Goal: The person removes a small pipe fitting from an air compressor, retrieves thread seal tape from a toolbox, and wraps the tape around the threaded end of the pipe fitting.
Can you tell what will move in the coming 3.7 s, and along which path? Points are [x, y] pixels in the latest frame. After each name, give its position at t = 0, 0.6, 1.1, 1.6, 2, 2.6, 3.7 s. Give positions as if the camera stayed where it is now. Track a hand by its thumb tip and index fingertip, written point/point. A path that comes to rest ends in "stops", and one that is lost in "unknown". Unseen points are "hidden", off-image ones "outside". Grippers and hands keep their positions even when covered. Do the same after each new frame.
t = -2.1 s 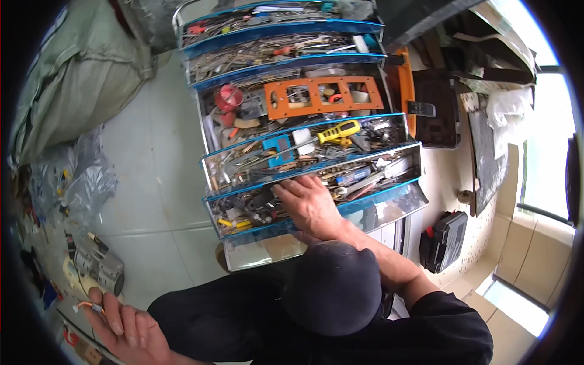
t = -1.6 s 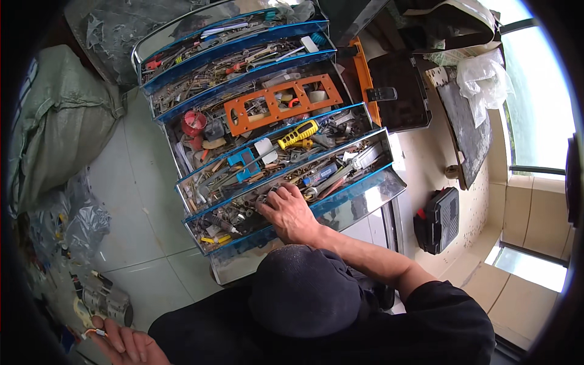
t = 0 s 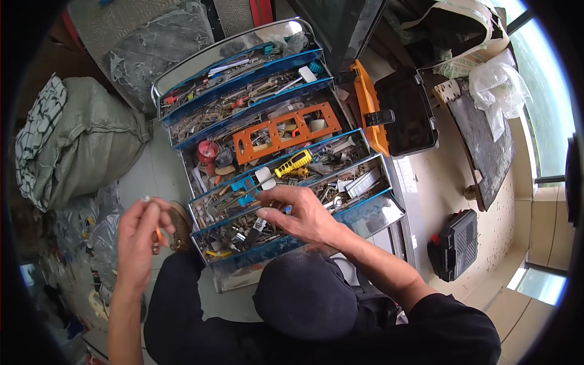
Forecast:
curved copper pipe fitting: [158, 233] [264, 167] hidden hidden hidden hidden hidden
small clear plastic bag: [292, 44] [292, 44] [292, 44] [291, 42] [285, 44] [256, 40] [256, 40]
hex key set in lime green holder: [197, 91] [197, 91] [197, 91] [197, 91] [197, 91] [193, 101] [204, 82]
left hand: [152, 204]/[164, 207] [268, 172]/[274, 155] [225, 136]/[226, 117] [230, 136]/[226, 122] [229, 139]/[223, 125] [229, 139]/[224, 123] [228, 137]/[220, 129]
right hand: [267, 211]/[264, 196] [274, 167]/[268, 161] [305, 125]/[302, 136] [299, 50]/[314, 50] [284, 61]/[302, 58] [207, 102]/[209, 97] [234, 60]/[246, 60]

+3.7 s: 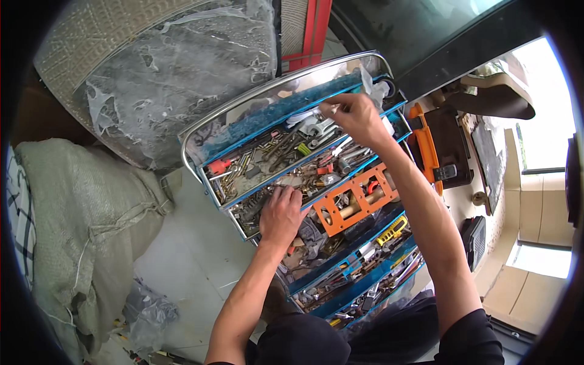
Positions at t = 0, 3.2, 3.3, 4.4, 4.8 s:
right hand: [323, 110]/[326, 106] [382, 86]/[390, 82] [384, 88]/[391, 82] unknown

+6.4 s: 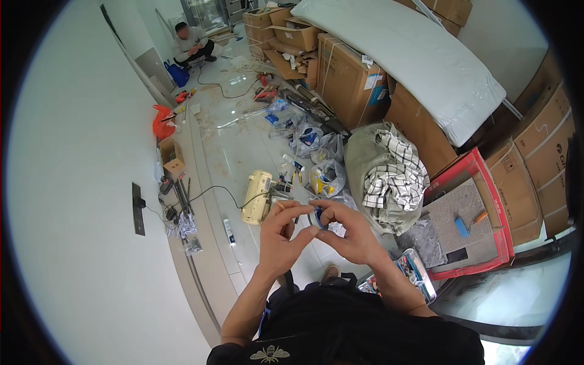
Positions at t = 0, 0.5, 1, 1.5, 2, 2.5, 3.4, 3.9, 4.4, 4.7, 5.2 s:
curved copper pipe fitting: [285, 205] [290, 211] [290, 210] [299, 219] [295, 223] [296, 225] [297, 223] [298, 222] [290, 251] [279, 260] [293, 256]
left hand: [313, 229]/[308, 208] [306, 213]/[303, 211] [301, 207]/[300, 203] [302, 224]/[302, 220] [300, 226]/[296, 227] [300, 229]/[295, 229] [302, 224]/[299, 215] [294, 215]/[297, 211] [293, 221]/[299, 220] [294, 235]/[299, 238] [292, 228]/[299, 227]
right hand: [318, 234]/[325, 222] [316, 226]/[315, 200] [314, 214]/[315, 210] [309, 219]/[308, 216] [300, 220]/[303, 217] [301, 221]/[305, 218] [303, 219]/[305, 218] [303, 222]/[300, 217] [307, 223]/[308, 218] [308, 227]/[306, 219] [301, 235]/[303, 231]

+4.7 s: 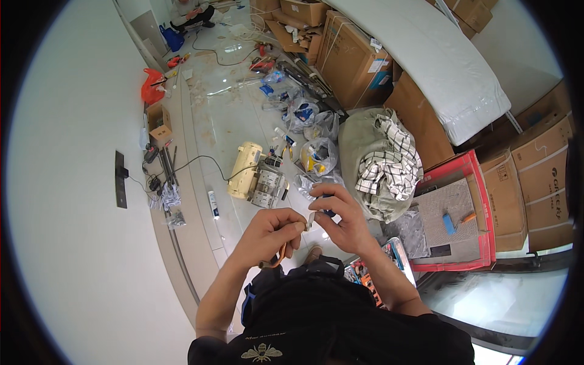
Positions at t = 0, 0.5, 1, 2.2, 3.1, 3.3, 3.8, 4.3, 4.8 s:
curved copper pipe fitting: [282, 251] [295, 246] [303, 245] [281, 226] [309, 227] [313, 226] [310, 247] [309, 248] [295, 251]
blue roll of thread seal tape: [328, 211] [326, 219] [325, 219] [335, 223] [338, 226] [338, 224] [328, 225] [336, 229] [336, 226]
left hand: [300, 224]/[305, 227] [297, 214]/[303, 213] [300, 217]/[307, 213] [303, 223]/[308, 216] [306, 231]/[312, 237] [307, 235]/[299, 225] [306, 223]/[308, 216] [310, 218]/[312, 216] [305, 216]/[311, 216]
right hand: [315, 215]/[315, 207] [307, 223]/[308, 219] [307, 215]/[313, 213] [316, 220]/[317, 212] [319, 233]/[316, 225] [320, 226]/[317, 222] [316, 229]/[315, 220] [323, 226]/[324, 221] [322, 225]/[324, 221]

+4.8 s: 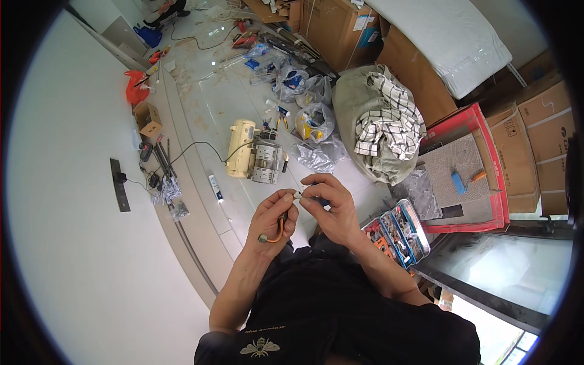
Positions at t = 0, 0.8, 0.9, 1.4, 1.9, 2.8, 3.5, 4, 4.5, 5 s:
curved copper pipe fitting: [279, 233] [269, 239] [270, 238] [283, 239] [288, 237] [294, 235] [296, 228] [283, 232] [273, 232] [297, 201]
blue roll of thread seal tape: [321, 201] [323, 202] [325, 202] [330, 202] [331, 199] [324, 201] [330, 198] [334, 187] [333, 197] [338, 184]
left hand: [285, 194]/[292, 192] [289, 206]/[295, 206] [288, 205]/[295, 205] [298, 206]/[301, 204] [297, 201]/[298, 197] [296, 201]/[296, 196] [295, 190]/[295, 184] [293, 191]/[301, 191] [297, 204]/[310, 202] [275, 188]/[290, 189]
right hand: [304, 202]/[306, 196] [307, 216]/[305, 207] [306, 215]/[304, 205] [310, 210]/[306, 200] [311, 208]/[305, 196] [307, 208]/[298, 196] [310, 196]/[309, 184] [312, 194]/[317, 190] [311, 209]/[302, 198] [315, 193]/[310, 188]

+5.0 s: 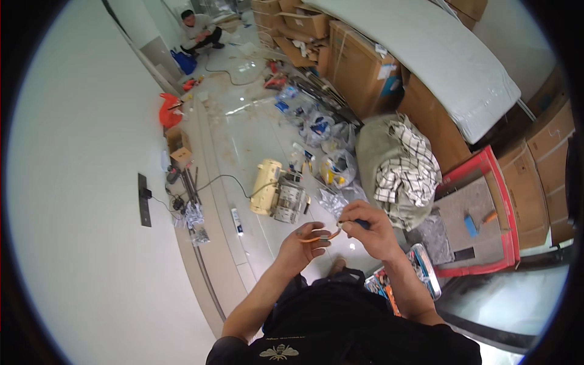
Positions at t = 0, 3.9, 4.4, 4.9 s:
curved copper pipe fitting: [324, 237] [368, 244] [338, 229] [299, 199]
blue roll of thread seal tape: [361, 224] [385, 227] [368, 208] [326, 201]
left hand: [304, 225]/[317, 227] [355, 219]/[361, 221] [337, 204]/[345, 212] [316, 207]/[316, 198]
right hand: [342, 231]/[338, 226] [371, 223]/[371, 219] [354, 205]/[354, 198] [320, 198]/[322, 197]

